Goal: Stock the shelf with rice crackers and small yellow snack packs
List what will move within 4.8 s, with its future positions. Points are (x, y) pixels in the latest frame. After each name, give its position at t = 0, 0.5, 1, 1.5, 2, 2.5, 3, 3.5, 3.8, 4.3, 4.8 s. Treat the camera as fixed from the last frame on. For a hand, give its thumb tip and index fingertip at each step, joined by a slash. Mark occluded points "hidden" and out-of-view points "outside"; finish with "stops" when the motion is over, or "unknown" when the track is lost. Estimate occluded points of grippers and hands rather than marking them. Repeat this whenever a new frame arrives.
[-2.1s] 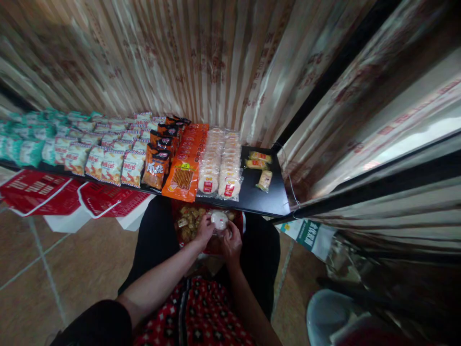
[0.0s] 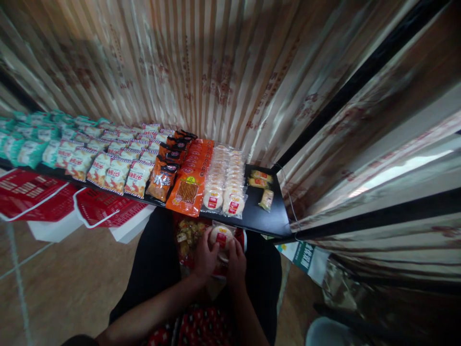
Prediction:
round rice cracker pack with red label: (221, 238) (218, 231) (217, 225) (216, 221) (227, 218) (227, 213) (215, 204) stops
left hand: (216, 243)/(212, 229) (212, 238)/(209, 224) (208, 230)/(205, 217) (209, 228)/(209, 216) (219, 225)/(219, 211) (217, 222)/(218, 207) (209, 218)/(207, 203) (215, 216)/(216, 204) (216, 214)/(216, 204) (215, 212)/(216, 203) (215, 209)/(217, 202)
right hand: (232, 240)/(228, 235) (227, 236)/(226, 232) (225, 228)/(225, 224) (225, 227)/(227, 220) (233, 224)/(236, 218) (233, 219)/(238, 213) (222, 217)/(222, 213) (224, 219)/(219, 215) (237, 213)/(239, 203) (231, 202)/(233, 190) (232, 201)/(234, 189)

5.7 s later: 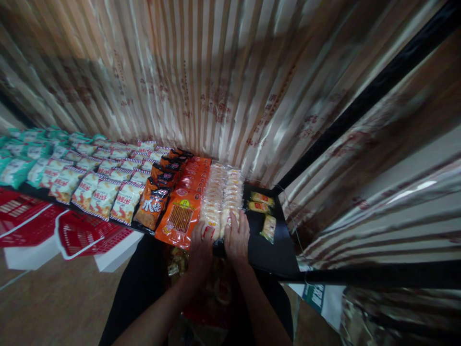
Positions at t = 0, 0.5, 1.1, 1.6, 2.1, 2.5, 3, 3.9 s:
left hand: (208, 239)/(211, 229) (209, 242)/(212, 231) (211, 229)/(205, 214) (211, 227)/(211, 212) (212, 223)/(211, 207) (213, 222)/(213, 206) (213, 222)/(210, 208) (215, 297)/(222, 282)
right hand: (229, 227)/(231, 213) (230, 227)/(235, 213) (239, 219)/(245, 210) (236, 216)/(242, 208) (240, 213)/(246, 204) (237, 209)/(239, 200) (241, 212)/(246, 203) (221, 285)/(222, 268)

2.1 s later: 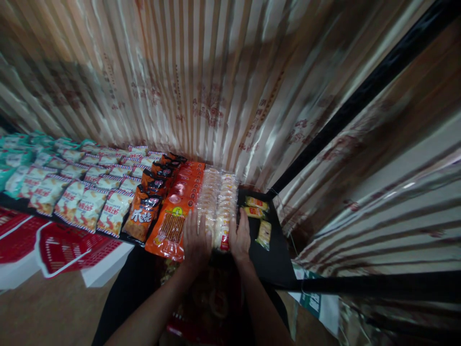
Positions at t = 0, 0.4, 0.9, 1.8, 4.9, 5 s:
round rice cracker pack with red label: (218, 303) (218, 303) (218, 303) hidden (202, 300) (202, 303)
left hand: (205, 232)/(204, 215) (207, 230)/(206, 213) (206, 231)/(203, 216) (208, 313)/(216, 295) (189, 308)/(200, 295) (189, 311)/(202, 297)
right hand: (234, 220)/(240, 210) (231, 216)/(233, 206) (235, 219)/(240, 208) (215, 299)/(217, 280) unknown

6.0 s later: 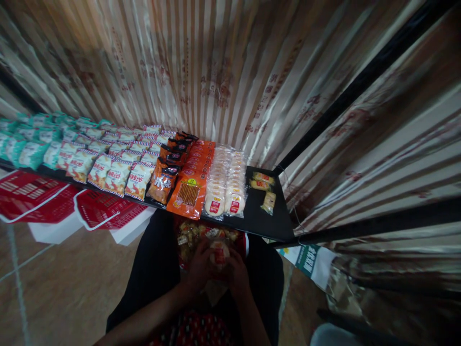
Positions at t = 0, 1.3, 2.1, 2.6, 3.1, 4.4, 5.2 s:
round rice cracker pack with red label: (219, 255) (231, 235) (233, 224) (237, 218) (236, 213) stops
left hand: (209, 258)/(218, 251) (218, 238)/(220, 231) (220, 226)/(223, 218) (224, 224)/(228, 214) (224, 222)/(228, 211) (223, 222)/(228, 215) (229, 214)/(227, 200)
right hand: (226, 256)/(228, 249) (236, 241)/(238, 234) (242, 228)/(242, 223) (245, 221)/(246, 217) (244, 215)/(244, 211) (243, 212)/(243, 210) (243, 212)/(243, 208)

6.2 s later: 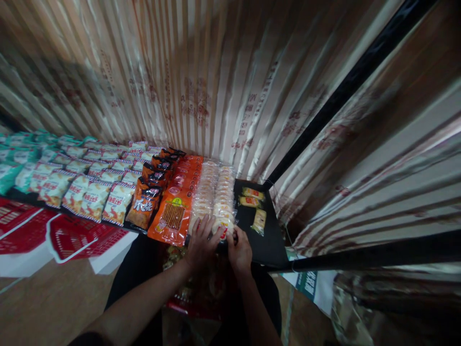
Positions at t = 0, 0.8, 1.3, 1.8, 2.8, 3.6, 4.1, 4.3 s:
left hand: (218, 240)/(223, 228) (217, 238)/(223, 228) (218, 238)/(223, 227) (219, 238)/(223, 226) (218, 239)/(222, 228) (189, 282)/(197, 275) unknown
right hand: (230, 231)/(231, 226) (235, 215)/(234, 209) (233, 212)/(235, 206) (232, 210)/(235, 206) (240, 227)/(243, 218) (209, 278)/(210, 267) (205, 275)/(200, 269) (205, 272)/(200, 267)

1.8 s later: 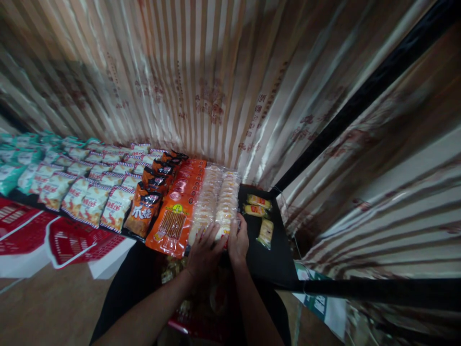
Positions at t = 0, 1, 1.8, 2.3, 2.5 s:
left hand: (220, 251)/(226, 238) (219, 252)/(224, 239) (188, 296)/(197, 288) unknown
right hand: (235, 221)/(238, 215) (244, 241)/(247, 229) (209, 294)/(210, 281) (205, 289)/(200, 282) (205, 286)/(200, 279)

